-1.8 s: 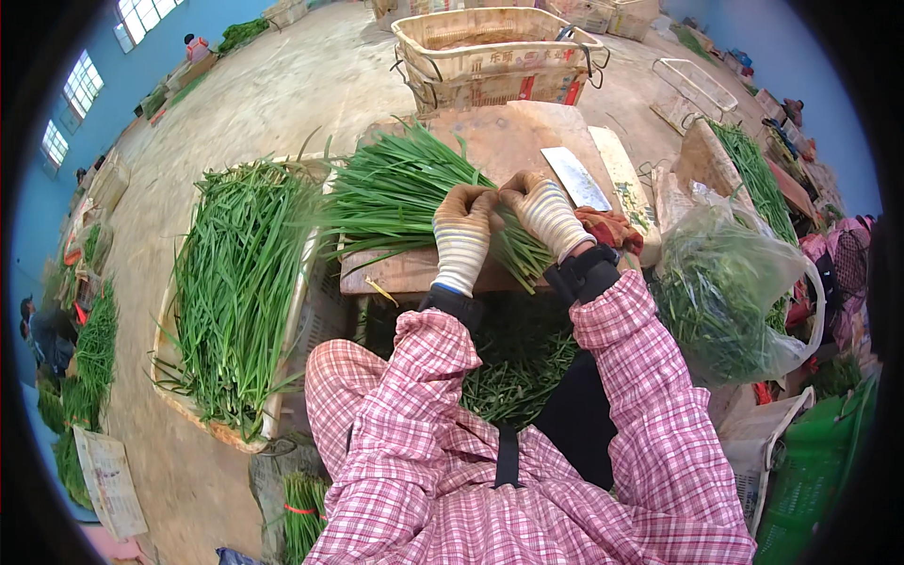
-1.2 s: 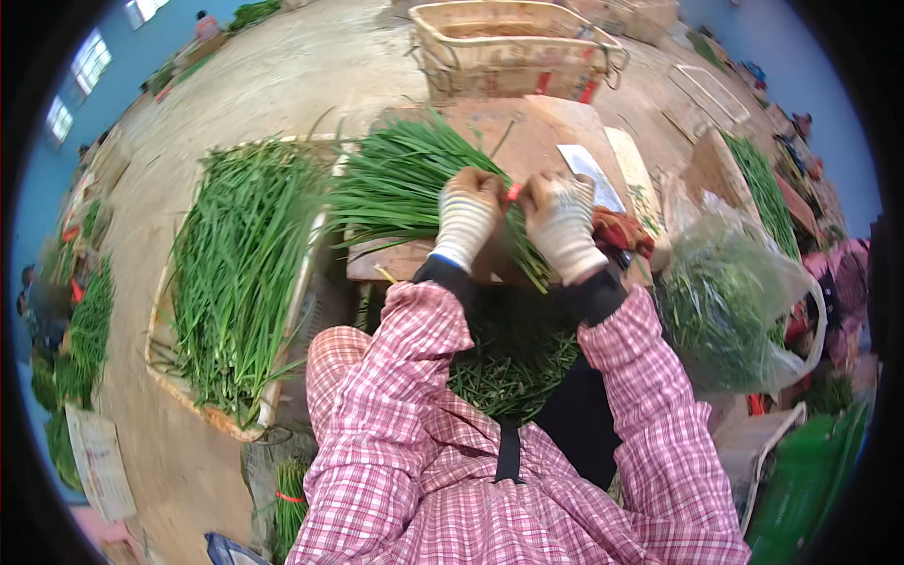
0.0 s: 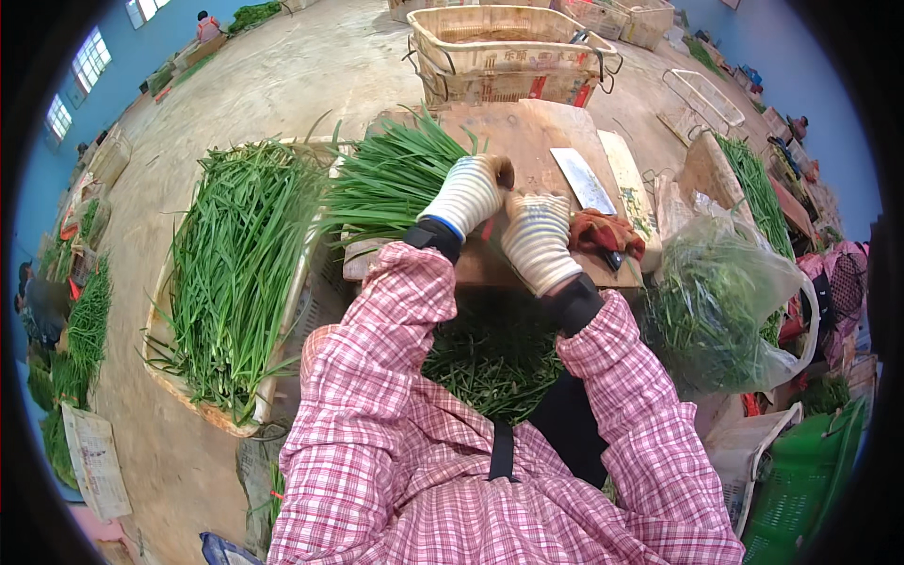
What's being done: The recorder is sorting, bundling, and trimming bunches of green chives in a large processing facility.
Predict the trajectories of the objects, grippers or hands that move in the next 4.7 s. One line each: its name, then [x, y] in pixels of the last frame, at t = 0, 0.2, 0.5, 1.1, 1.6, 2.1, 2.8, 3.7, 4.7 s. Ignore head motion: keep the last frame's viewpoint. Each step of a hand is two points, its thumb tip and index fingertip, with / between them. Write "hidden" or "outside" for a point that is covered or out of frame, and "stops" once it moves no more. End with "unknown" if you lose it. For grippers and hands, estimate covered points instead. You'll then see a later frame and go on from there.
bundle of green chives: [421, 186] [434, 189] [431, 192] [438, 194] [454, 197] [452, 194] [411, 185] [413, 193] [418, 193]
red plastic tie band: [490, 226] [496, 221] [497, 218] [498, 213] [499, 209] hidden hidden hidden hidden
cleaver with black handle: [583, 184] [583, 184] [583, 184] [583, 184] [583, 184] [583, 184] [589, 191] [644, 146] [535, 191]
left hand: [505, 189]/[504, 179] [496, 209]/[512, 192] [506, 203]/[506, 196] [499, 213]/[505, 204] [495, 187]/[501, 175] [507, 236]/[533, 171] [505, 217]/[492, 165] [506, 220]/[491, 167] [508, 213]/[490, 181]
right hand: [509, 211]/[517, 208] [520, 177]/[517, 172] [518, 195]/[517, 192] [508, 184]/[499, 180] [612, 235]/[615, 224] [619, 228]/[626, 205] [595, 239]/[601, 215] [641, 184]/[652, 169] [549, 242]/[552, 224]

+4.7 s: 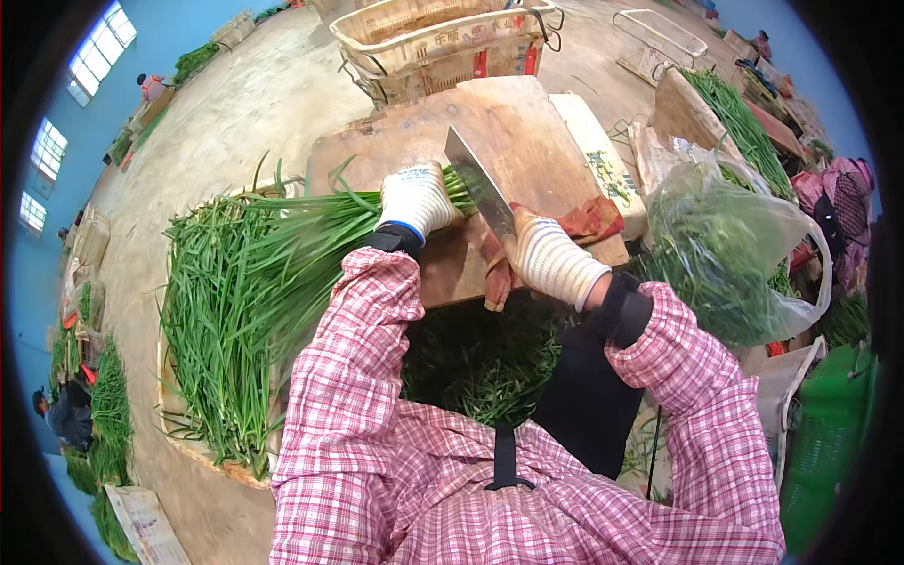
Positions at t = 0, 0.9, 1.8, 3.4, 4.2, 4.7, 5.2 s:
bundle of green chives: [360, 219] [364, 216] [356, 236] [363, 218] [340, 234] [352, 231] [334, 203]
cleaver with black handle: [480, 184] [461, 175] [500, 179] [439, 165] [514, 158] stops
left hand: [458, 213]/[433, 183] [459, 223]/[429, 184] [445, 236]/[425, 174] [407, 216]/[414, 178] [374, 268]/[350, 194] [381, 261]/[345, 185] [356, 244]/[305, 114]
right hand: [507, 237]/[508, 214] [489, 235]/[489, 232] [507, 229]/[513, 242] [455, 233]/[456, 227] [441, 190]/[442, 181] [659, 151]/[660, 147] [539, 332]/[530, 268]

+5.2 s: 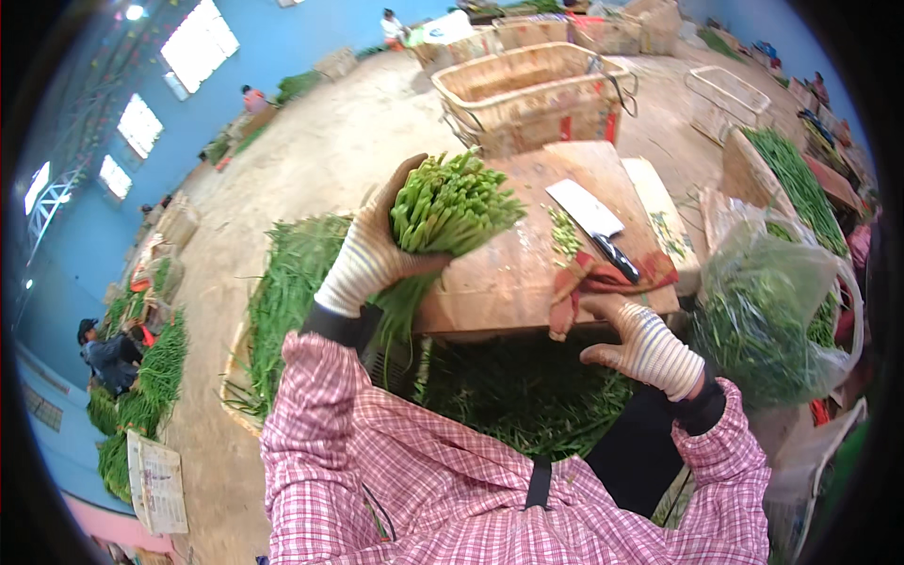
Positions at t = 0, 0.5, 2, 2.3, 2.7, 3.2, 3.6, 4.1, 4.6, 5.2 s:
bundle of green chives: [438, 226] [486, 319] [511, 317] [521, 330] [507, 340] [491, 350] [432, 303] [467, 251] [447, 266] [435, 274]
red plastic tie band: hidden hidden [509, 280] [522, 302] [507, 324] [490, 338] [426, 281] [498, 247] [498, 267] [500, 275]
single chive leaf: hidden hidden hidden hidden [653, 224] [610, 218] [634, 357] hidden hidden hidden
left hand: [450, 259]/[422, 157] [508, 347]/[478, 267] [506, 322]/[519, 260] [523, 339]/[538, 279] [503, 358]/[513, 298] [479, 365]/[495, 315] [423, 315]/[428, 253] [477, 262]/[496, 205] [484, 249]/[486, 234] [485, 249]/[475, 238]
right hand: [585, 355]/[584, 301] [481, 375]/[517, 231] [600, 202]/[609, 165] [580, 221]/[593, 182] [683, 189]/[680, 167] [671, 167]/[655, 163] [654, 244]/[656, 219] [657, 293]/[650, 293] [527, 238]/[523, 231] [496, 251]/[493, 241]

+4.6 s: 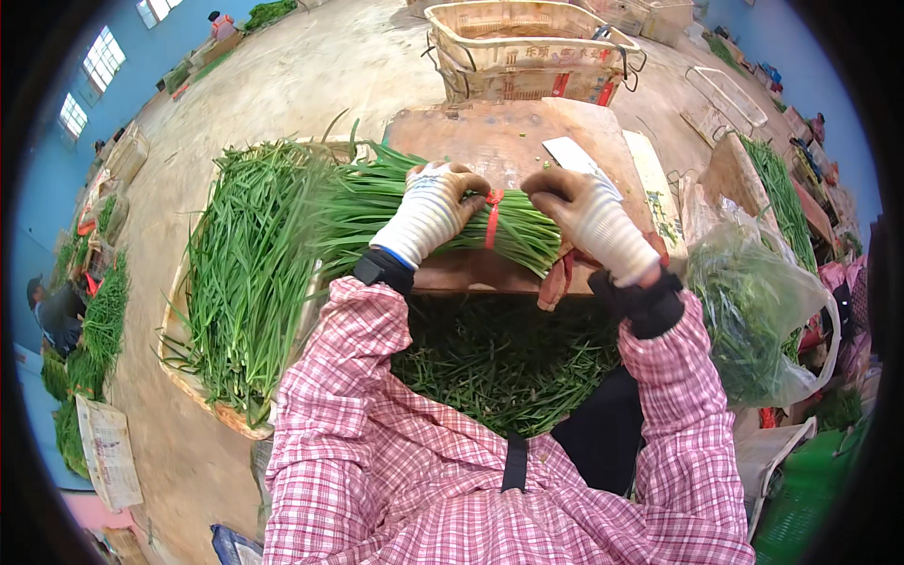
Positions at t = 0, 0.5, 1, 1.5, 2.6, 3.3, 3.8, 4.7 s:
red plastic tie band: [492, 220] [494, 230] [506, 223] [510, 229] stops
left hand: [479, 197]/[481, 180] [479, 198]/[470, 183] [502, 217]/[489, 184] [506, 224]/[503, 193] [508, 213]/[504, 199] [510, 210]/[508, 202] [511, 210]/[506, 203] [505, 207]/[500, 200]
right hand: [539, 195]/[533, 185] [495, 202]/[491, 190] [510, 189]/[504, 183] [509, 195]/[524, 192] [506, 194]/[522, 191] [517, 200]/[510, 192] [520, 209]/[520, 193] [516, 200]/[526, 200]

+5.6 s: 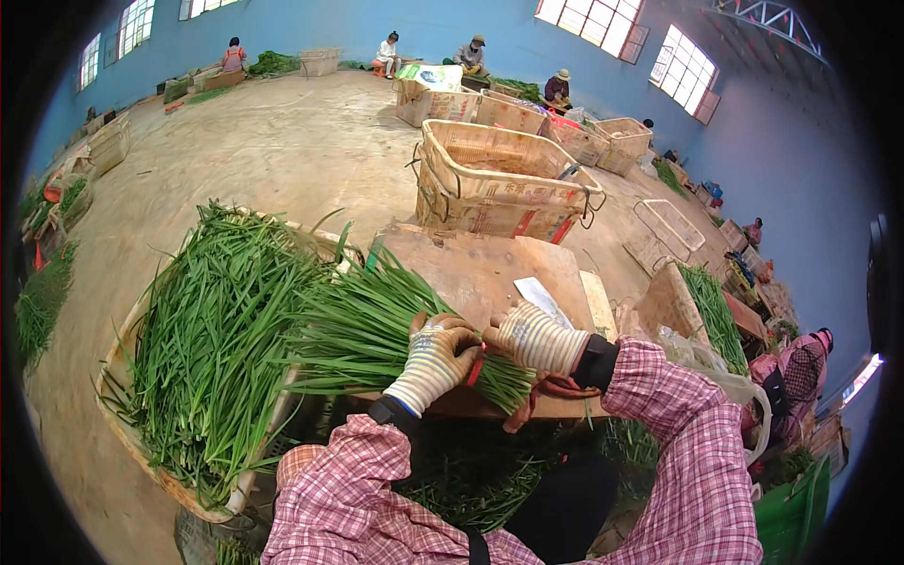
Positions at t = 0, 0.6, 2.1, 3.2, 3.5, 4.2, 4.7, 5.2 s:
bundle of green chives: [403, 339] [398, 335] [427, 345] [394, 322] [282, 424] outside outside outside
left hand: [480, 350]/[473, 341] [460, 343]/[463, 327] [473, 371]/[484, 319] [495, 305]/[491, 288] [243, 344]/[192, 313] outside outside outside/[293, 559]
right hand: [495, 342]/[493, 332] [501, 336]/[496, 325] [563, 452]/[570, 439] [583, 361]/[594, 328] [567, 374]/[560, 360] [535, 374]/[528, 368] [550, 399]/[544, 394] [547, 418]/[542, 415]

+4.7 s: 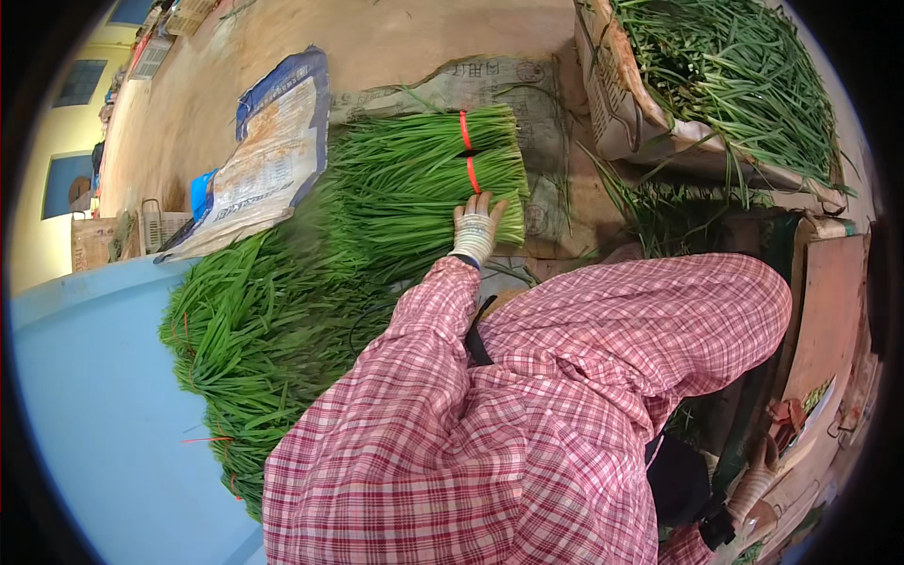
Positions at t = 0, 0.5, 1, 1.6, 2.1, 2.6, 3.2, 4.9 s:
bunch of red plastic strips: hidden hidden hidden hidden [606, 434] [642, 545] [780, 441] [640, 542]
left hand: [490, 234]/[501, 197] [493, 224]/[522, 191] [500, 215]/[527, 191] [520, 168]/[529, 151] [700, 108]/[687, 83] [776, 454]/[774, 441] [745, 448]/[736, 443] [660, 523]/[655, 511]
right hand: [764, 436]/[764, 428] [747, 436]/[746, 429] [752, 447]/[753, 438] [698, 515]/[702, 506] [595, 450]/[589, 454] [645, 550]/[647, 544] [742, 468]/[756, 470] outside

